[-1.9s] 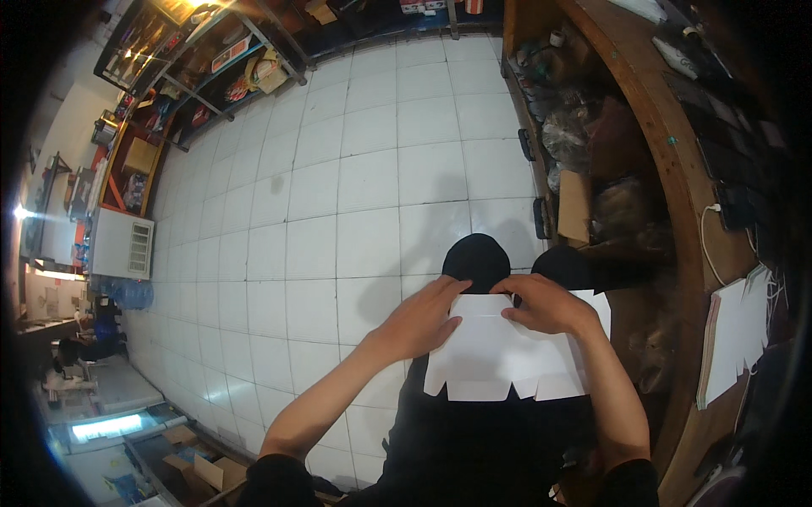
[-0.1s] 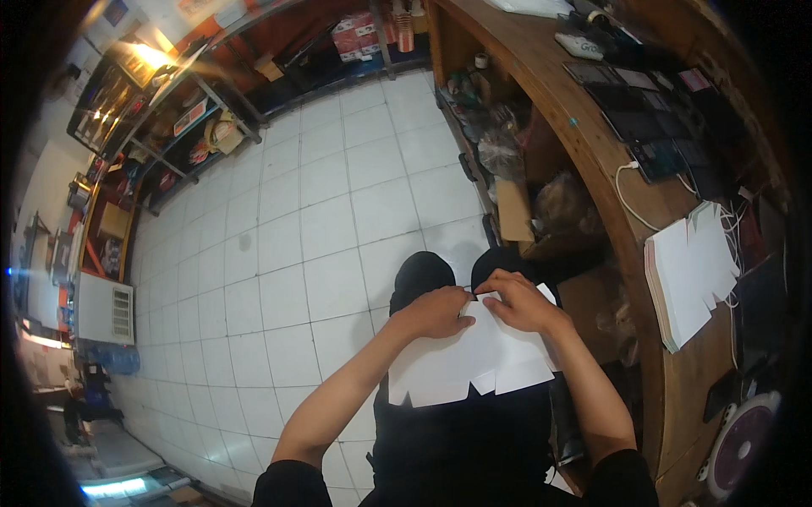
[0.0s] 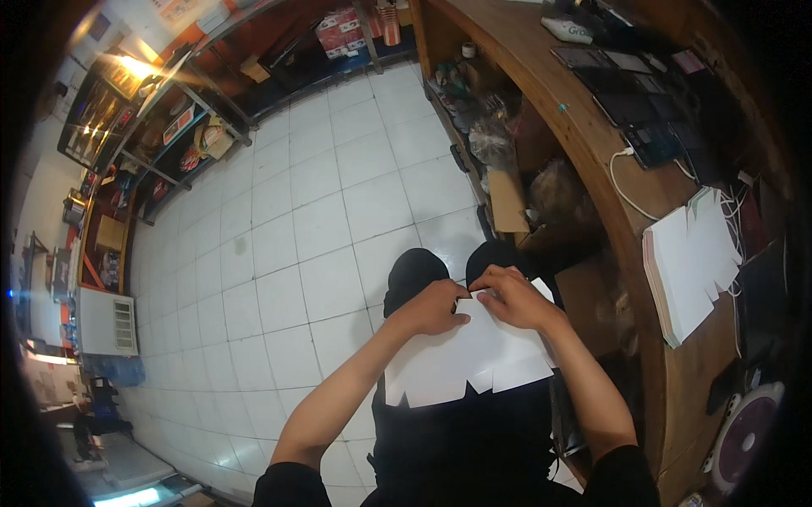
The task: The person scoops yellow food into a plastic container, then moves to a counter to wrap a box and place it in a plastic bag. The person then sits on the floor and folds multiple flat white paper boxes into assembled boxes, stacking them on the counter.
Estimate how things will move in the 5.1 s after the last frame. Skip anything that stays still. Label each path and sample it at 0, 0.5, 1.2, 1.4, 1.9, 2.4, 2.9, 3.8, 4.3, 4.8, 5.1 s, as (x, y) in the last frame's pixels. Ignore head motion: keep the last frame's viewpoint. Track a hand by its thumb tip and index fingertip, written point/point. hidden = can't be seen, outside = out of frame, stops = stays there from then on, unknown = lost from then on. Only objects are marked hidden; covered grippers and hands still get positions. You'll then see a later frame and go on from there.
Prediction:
flat paper box blank: (472, 350) (470, 349) (455, 353) (445, 353) (453, 363) (441, 355) (469, 304) (459, 290) (458, 277) stops
left hand: (466, 320)/(467, 303) (458, 325)/(466, 314) (476, 320)/(474, 299) (476, 332)/(476, 327) (489, 334)/(488, 323) (490, 331)/(482, 321) (494, 390)/(500, 364) (447, 380)/(454, 358) (450, 345)/(434, 343) (450, 345)/(433, 338) (437, 353)/(426, 336)
right hand: (483, 299)/(475, 292) (478, 303)/(472, 289) (503, 316)/(493, 294) (501, 328)/(495, 317) (533, 323)/(525, 296) (527, 347)/(531, 340) (524, 346)/(536, 342) (507, 368)/(499, 353) (489, 340)/(495, 333) (472, 343)/(493, 333) (452, 354)/(472, 340)

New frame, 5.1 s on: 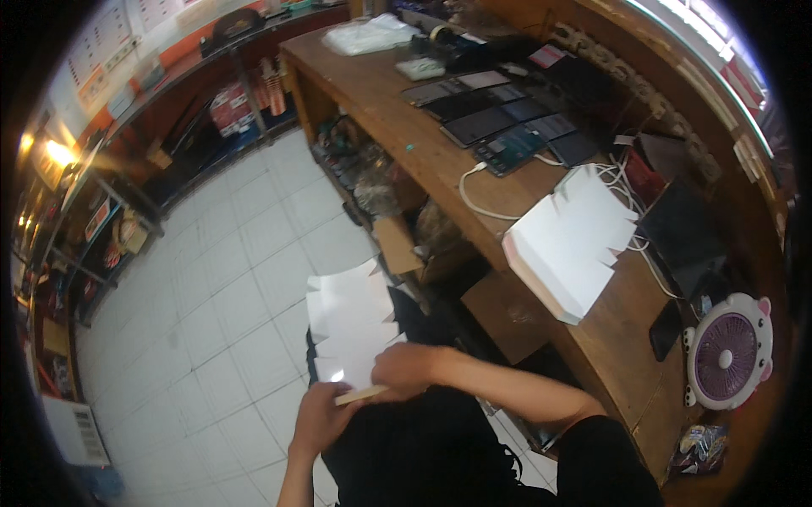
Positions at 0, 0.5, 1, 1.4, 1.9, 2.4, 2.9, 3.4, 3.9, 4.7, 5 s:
flat paper box blank: (354, 327) (549, 177) (588, 225) (580, 236) (574, 235) (570, 245) stops
left hand: (359, 402)/(345, 390) (379, 422)/(358, 391) (385, 413)/(370, 380) (390, 411)/(379, 377) (515, 280)/(502, 239) (388, 444)/(400, 418) (330, 312)/(339, 310) (412, 450)/(420, 427) (436, 390)/(439, 347) unknown
right hand: (372, 399)/(389, 383) (654, 227)/(629, 225) (581, 289)/(589, 279) (564, 285)/(573, 276) (554, 285)/(561, 268) (464, 433)/(459, 407) (539, 336)/(538, 333) (492, 410)/(497, 387) (528, 428)/(530, 407) (528, 455)/(527, 450) (519, 456)/(515, 449)

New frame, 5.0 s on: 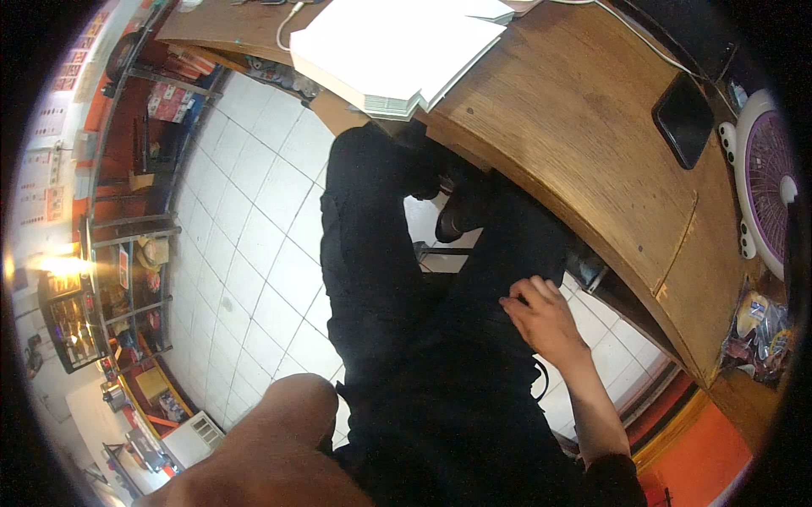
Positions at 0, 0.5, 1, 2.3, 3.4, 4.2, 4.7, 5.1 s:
flat paper box blank: (400, 41) (400, 41) (400, 41) (400, 41) outside outside outside outside
stack of flat paper box blanks: (397, 51) (397, 51) (397, 51) (397, 51) outside outside outside outside
right hand: (513, 314)/(507, 304) (509, 318)/(506, 310) (509, 315)/(511, 307) (575, 314)/(584, 322) (464, 140)/(491, 71) (489, 95)/(442, 32) (395, 84)/(416, 39) (385, 75)/(409, 66)

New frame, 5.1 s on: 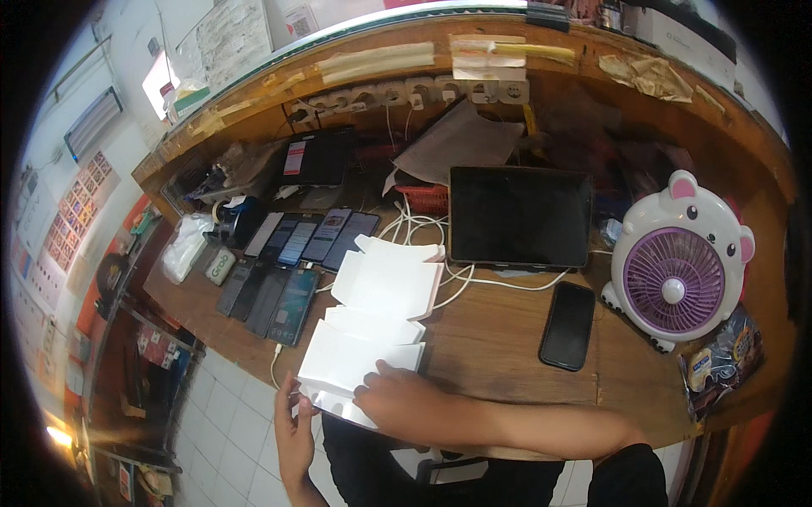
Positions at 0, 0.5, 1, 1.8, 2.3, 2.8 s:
flat paper box blank: (374, 323) (372, 327) (429, 397) (553, 359) (483, 387) (473, 390)
stack of flat paper box blanks: (372, 330) (370, 332) (426, 398) (536, 365) (474, 386) (465, 388)
left hand: (306, 394)/(291, 373) (317, 388)/(298, 369) (372, 474)/(346, 441) (466, 472)/(449, 423) unknown
right hand: (361, 418)/(372, 404) (369, 420)/(367, 396) (399, 497)/(372, 469) (517, 456)/(523, 440) (480, 462)/(438, 435) (465, 474)/(460, 441)

